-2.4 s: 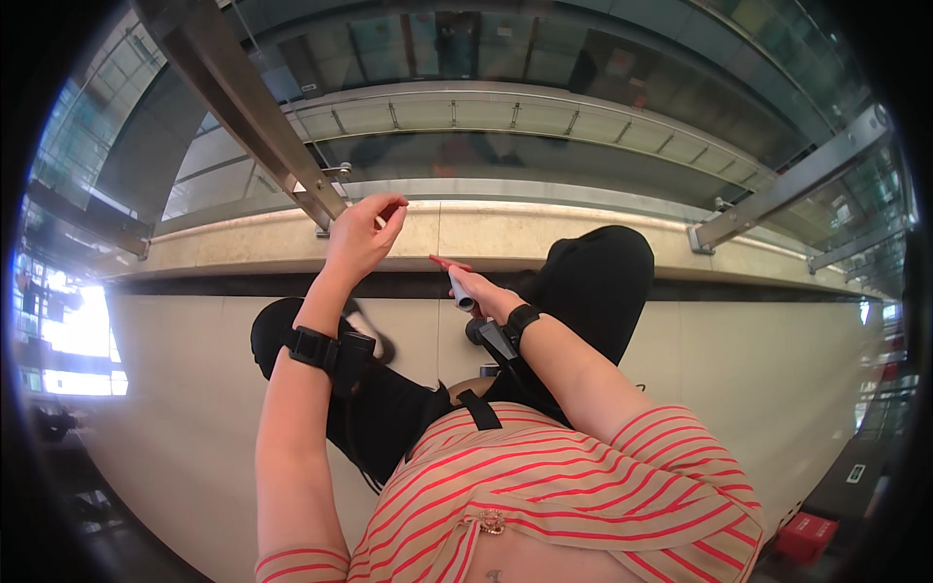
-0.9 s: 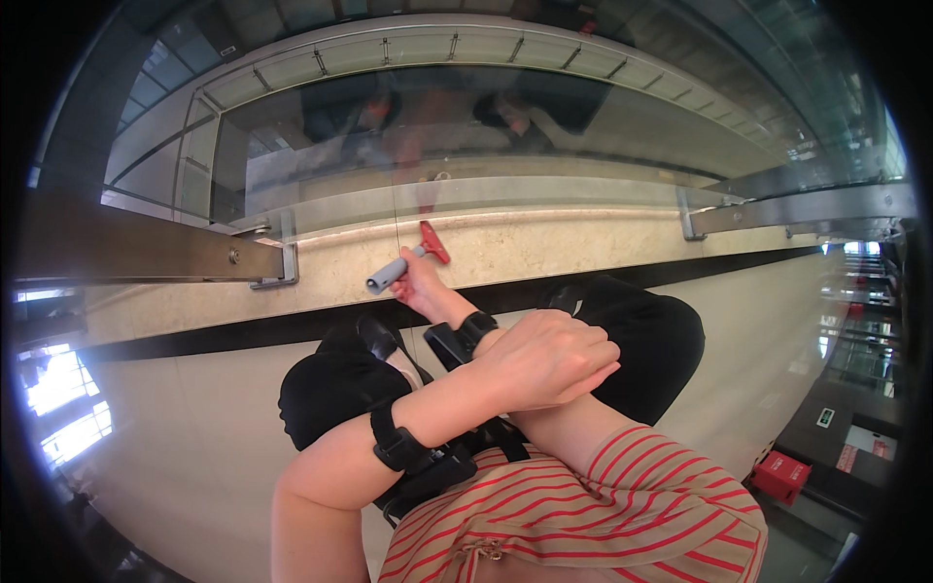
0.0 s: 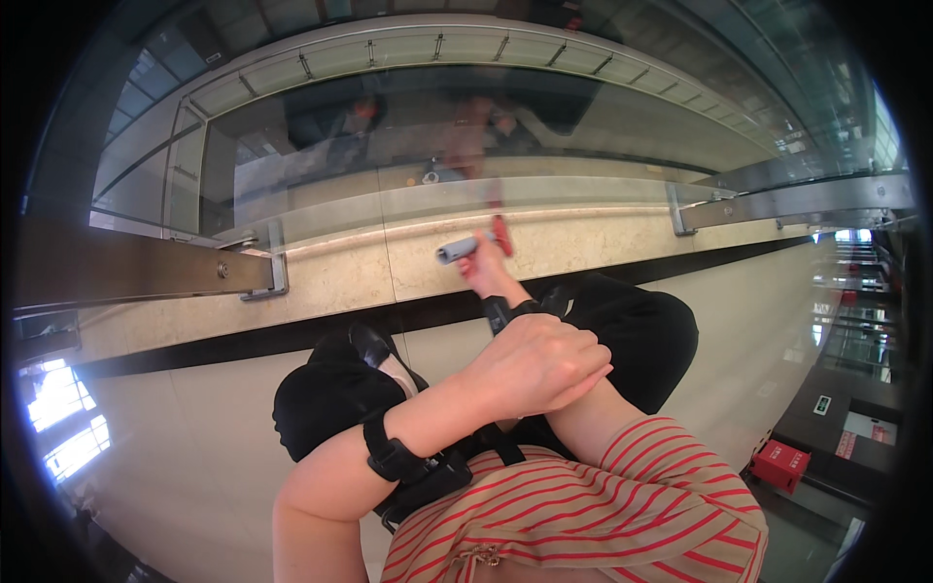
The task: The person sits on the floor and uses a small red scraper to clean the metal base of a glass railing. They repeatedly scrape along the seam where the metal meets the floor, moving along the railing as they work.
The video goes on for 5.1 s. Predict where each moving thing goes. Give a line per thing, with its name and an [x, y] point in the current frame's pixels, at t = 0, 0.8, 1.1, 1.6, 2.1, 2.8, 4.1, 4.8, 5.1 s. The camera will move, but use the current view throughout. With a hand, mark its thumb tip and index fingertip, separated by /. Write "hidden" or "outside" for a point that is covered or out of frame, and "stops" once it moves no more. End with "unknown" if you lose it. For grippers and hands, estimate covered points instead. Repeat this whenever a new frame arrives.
red scraper with gray handle: [478, 243] [461, 270] [509, 265] [519, 262] [493, 255] [453, 271] [442, 273] [426, 256] [425, 253]
left hand: [603, 369]/[590, 364] [604, 351]/[592, 346] [586, 380]/[579, 372] [578, 385]/[570, 376] [580, 378]/[564, 373] [576, 377]/[561, 372] [578, 376]/[561, 369] [575, 360]/[555, 355] [577, 357]/[558, 352]
right hand: [476, 229]/[470, 243] [465, 258]/[458, 276] [500, 256]/[488, 274] [511, 253]/[502, 267] [486, 244]/[481, 263] [445, 273]/[444, 293] [453, 293]/[451, 270] [433, 279]/[433, 254] [431, 277]/[434, 252]

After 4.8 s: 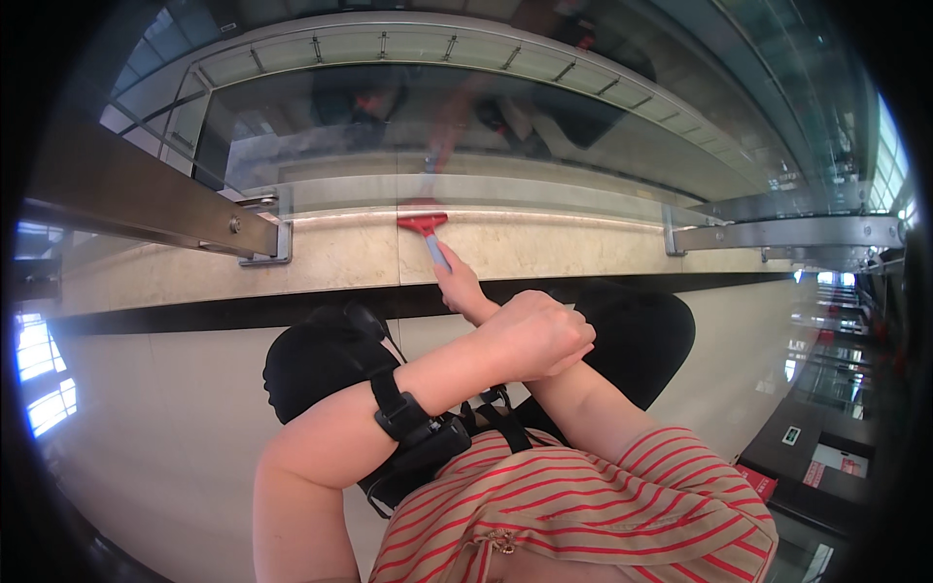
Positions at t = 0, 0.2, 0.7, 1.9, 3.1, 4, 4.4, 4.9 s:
red scraper with gray handle: [433, 243] [433, 241] [436, 239] [411, 254] [420, 241] [449, 248] [427, 246] [440, 249]
left hand: [586, 348]/[566, 342] [587, 346]/[569, 340] [582, 346]/[565, 340] [587, 338]/[565, 334] [572, 336]/[556, 332] [566, 335]/[559, 331] [565, 334]/[555, 329] [556, 332]/[538, 327]
right hand: [438, 267]/[439, 243] [436, 265]/[440, 241] [442, 266]/[444, 242] [409, 255]/[397, 270] [407, 236]/[402, 254] [435, 240]/[427, 259] [420, 242]/[417, 264] [441, 242]/[434, 258]

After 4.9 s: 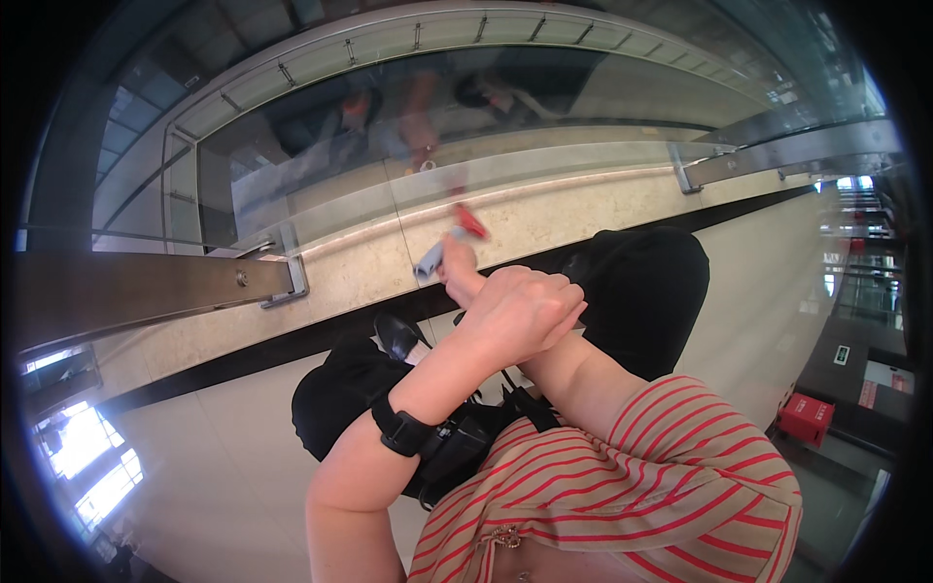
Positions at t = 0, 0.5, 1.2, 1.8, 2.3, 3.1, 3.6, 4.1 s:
red scraper with gray handle: [452, 242] [443, 241] [464, 232] [486, 229] [451, 245] [456, 242] [451, 250] [441, 238]
left hand: [576, 310]/[557, 308] [579, 309]/[566, 306] [590, 305]/[578, 301] [586, 304]/[574, 301] [590, 305]/[576, 302] [591, 307]/[576, 304] [593, 300]/[573, 298] [592, 299]/[571, 297]
right hand: [450, 235]/[448, 252] [438, 238]/[436, 258] [460, 226]/[458, 244] [478, 225]/[476, 246] [446, 247]/[449, 261] [469, 261]/[465, 242] [461, 265]/[458, 243] [451, 259]/[447, 239]

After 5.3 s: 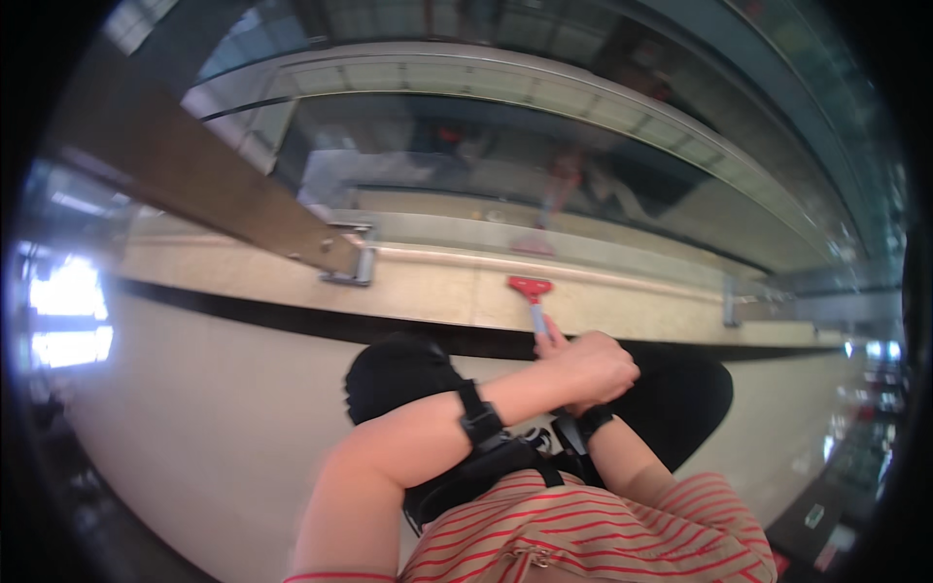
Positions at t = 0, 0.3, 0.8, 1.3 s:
red scraper with gray handle: [535, 308] [540, 292] [525, 309] [507, 312]
right hand: [541, 331]/[546, 312] [545, 317]/[548, 299] [525, 333]/[531, 311] [506, 335]/[509, 320]

